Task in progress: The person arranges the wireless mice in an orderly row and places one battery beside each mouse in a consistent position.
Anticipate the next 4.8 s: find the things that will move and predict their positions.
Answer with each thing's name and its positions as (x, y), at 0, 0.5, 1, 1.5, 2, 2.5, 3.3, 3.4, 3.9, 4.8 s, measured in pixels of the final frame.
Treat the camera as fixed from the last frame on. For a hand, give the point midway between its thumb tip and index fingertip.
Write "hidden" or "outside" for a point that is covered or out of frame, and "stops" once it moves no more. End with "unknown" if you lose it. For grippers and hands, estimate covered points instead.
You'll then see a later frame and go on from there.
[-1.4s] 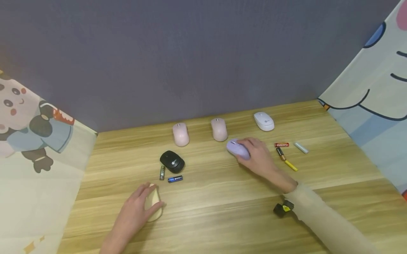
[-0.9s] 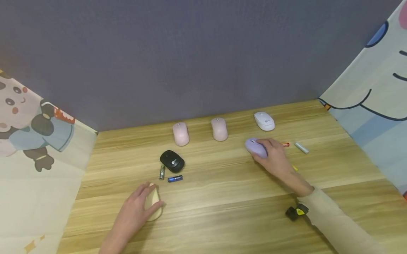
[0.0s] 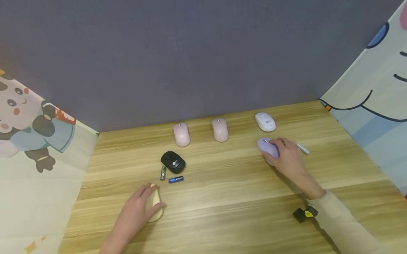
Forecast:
purple wireless mouse: (268, 147) (273, 147) (278, 146) stops
white battery: (303, 149) (303, 149) (309, 150) (311, 146) (325, 141) stops
right hand: (270, 148) (275, 147) (280, 146) (283, 146) (284, 145) (284, 145) (287, 142) (290, 139) (291, 139) (285, 143)

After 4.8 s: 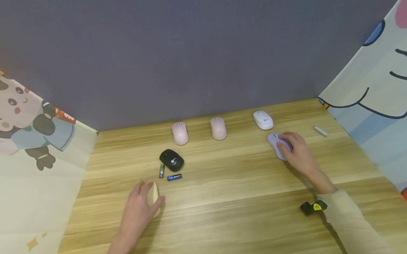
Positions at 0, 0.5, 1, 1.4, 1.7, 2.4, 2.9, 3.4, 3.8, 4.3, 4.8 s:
yellow wireless mouse: (152, 200) (152, 200) (167, 191) (187, 183) (203, 179) (219, 165) (226, 162) stops
left hand: (157, 192) (157, 192) (173, 185) (193, 178) (211, 174) (226, 159) (230, 158) (231, 155) stops

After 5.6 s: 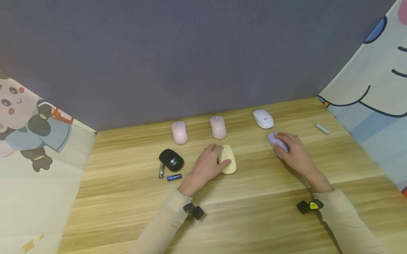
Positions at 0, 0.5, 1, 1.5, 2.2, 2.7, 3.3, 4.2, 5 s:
black wireless mouse: (172, 159) (172, 159) (172, 159) (172, 159) (172, 160) (174, 159) (176, 159) (186, 162) (187, 161)
left hand: (228, 154) (219, 156) (208, 158) (196, 158) (183, 156) (179, 157) (179, 156) (194, 163) (196, 177)

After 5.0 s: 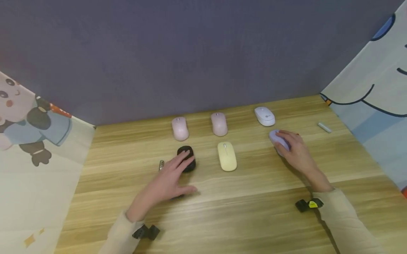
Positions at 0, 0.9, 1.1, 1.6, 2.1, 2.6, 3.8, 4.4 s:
blue battery: hidden (175, 199) (175, 197) (176, 195) (183, 178) (189, 144) (209, 132) hidden
left hand: (196, 174) (183, 201) (184, 199) (186, 197) (188, 180) (192, 145) (208, 133) (196, 127)

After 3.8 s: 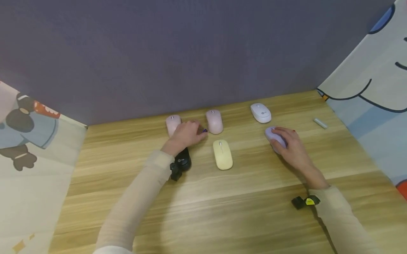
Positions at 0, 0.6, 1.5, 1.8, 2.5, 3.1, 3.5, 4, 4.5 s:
blue battery: (204, 131) hidden hidden hidden hidden hidden hidden hidden (190, 123)
left hand: (203, 132) (191, 125) (192, 123) (193, 123) (192, 122) (192, 122) (193, 122) (193, 123) (191, 118)

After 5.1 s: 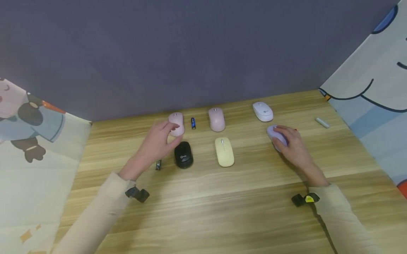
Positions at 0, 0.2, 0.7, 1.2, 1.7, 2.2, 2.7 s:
black and silver battery: (158, 164) (158, 164) (158, 164) (158, 164) (159, 165) (160, 162) (171, 141)
left hand: (180, 132) (174, 144) (163, 163) (163, 166) (163, 166) (163, 163) (174, 142)

